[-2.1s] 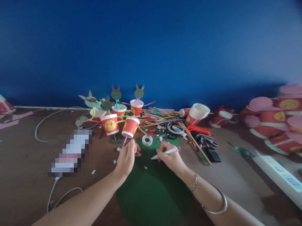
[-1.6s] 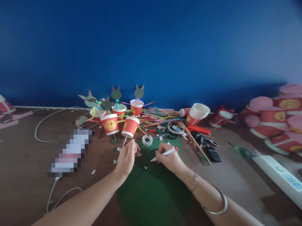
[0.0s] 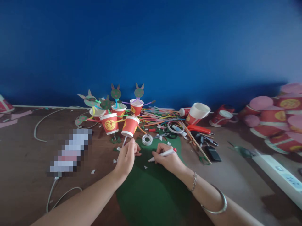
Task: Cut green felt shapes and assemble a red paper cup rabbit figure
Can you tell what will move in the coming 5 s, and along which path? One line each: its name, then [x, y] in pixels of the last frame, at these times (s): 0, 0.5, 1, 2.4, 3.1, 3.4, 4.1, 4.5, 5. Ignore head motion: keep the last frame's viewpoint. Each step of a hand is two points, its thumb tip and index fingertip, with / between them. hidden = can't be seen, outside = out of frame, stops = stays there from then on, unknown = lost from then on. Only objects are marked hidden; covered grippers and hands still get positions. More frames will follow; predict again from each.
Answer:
white marker with red end: [163, 154] [165, 151] [166, 153] [164, 154] [164, 154] [164, 154] [165, 153] [164, 154] [167, 149]
right hand: [153, 153]/[159, 157] [156, 148]/[161, 154] [157, 151]/[162, 155] [156, 152]/[161, 156] [156, 153]/[160, 157] [155, 152]/[160, 157] [157, 151]/[161, 155] [156, 153]/[161, 157] [158, 145]/[163, 152]

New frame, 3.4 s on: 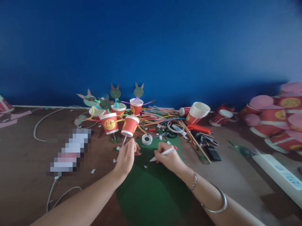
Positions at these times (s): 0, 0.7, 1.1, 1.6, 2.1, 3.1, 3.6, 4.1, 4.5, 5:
white marker with red end: [164, 154] [165, 152] [164, 154] [167, 149] [164, 148] [164, 148] [165, 148] [166, 148] [168, 146] [161, 151]
right hand: [155, 152]/[160, 156] [157, 151]/[161, 154] [156, 152]/[161, 156] [158, 145]/[163, 151] [155, 146]/[160, 151] [155, 146]/[161, 151] [156, 146]/[162, 151] [157, 146]/[162, 151] [159, 142]/[164, 149] [153, 149]/[158, 153]

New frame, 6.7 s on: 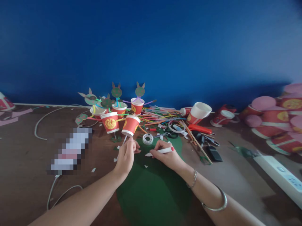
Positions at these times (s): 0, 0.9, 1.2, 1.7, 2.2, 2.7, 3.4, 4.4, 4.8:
white marker with red end: [160, 152] [176, 140] [179, 138] [189, 140] [189, 140] [182, 141] [179, 145] [176, 140] [159, 126]
left hand: [133, 137]/[134, 150] [135, 139]/[136, 143] [143, 145]/[136, 155] [137, 145]/[138, 158] [149, 131]/[153, 127] [157, 131]/[156, 131] [161, 121]/[159, 124] [165, 122]/[159, 134] [152, 123]/[149, 124]
right hand: [151, 150]/[156, 154] [168, 136]/[170, 139] [178, 133]/[173, 135] [186, 132]/[180, 132] [184, 132]/[178, 131] [177, 135]/[176, 139] [175, 140]/[171, 139] [177, 134]/[168, 146] [171, 138]/[164, 136]

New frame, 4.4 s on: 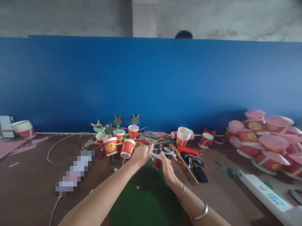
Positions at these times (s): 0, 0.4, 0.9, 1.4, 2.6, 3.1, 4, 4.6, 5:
white marker with red end: [160, 158] [150, 148] [147, 152] [147, 152] [147, 152] [147, 152] hidden hidden hidden
curved green felt piece: [145, 175] [145, 175] [151, 179] [151, 179] [154, 147] [136, 144] [143, 147] stops
black-handled scissors: hidden hidden [164, 156] [172, 161] [173, 154] [155, 163] [152, 164] stops
left hand: [152, 144]/[150, 155] [144, 146]/[143, 146] [154, 192]/[150, 171] [148, 173]/[146, 173] [149, 164]/[146, 172] [135, 149]/[139, 162] [141, 154]/[143, 168] [142, 153]/[145, 165] [142, 153]/[144, 163]
right hand: [161, 153]/[155, 165] [161, 159]/[156, 157] [163, 158]/[157, 157] [175, 164]/[171, 162] [165, 155]/[172, 150] [149, 164]/[152, 162] [146, 169]/[146, 169] stops

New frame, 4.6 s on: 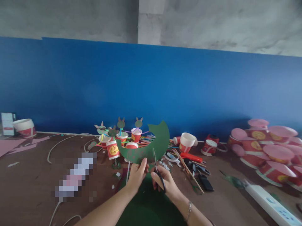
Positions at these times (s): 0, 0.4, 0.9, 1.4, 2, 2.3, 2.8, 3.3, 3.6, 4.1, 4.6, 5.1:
curved green felt piece: [146, 152] [146, 152] [148, 151] [148, 153] [149, 154] [150, 155] [146, 156] [138, 152] stops
black-handled scissors: [157, 170] [157, 170] [157, 170] [158, 170] [158, 169] [158, 169] [159, 167] [151, 165] [150, 168] stops
right hand: [151, 174]/[151, 176] [150, 173]/[152, 176] [150, 174]/[152, 177] [151, 174]/[153, 177] [151, 174]/[155, 178] [151, 173]/[155, 179] [153, 168]/[153, 171] [144, 165]/[145, 168] [144, 169]/[143, 172] stops

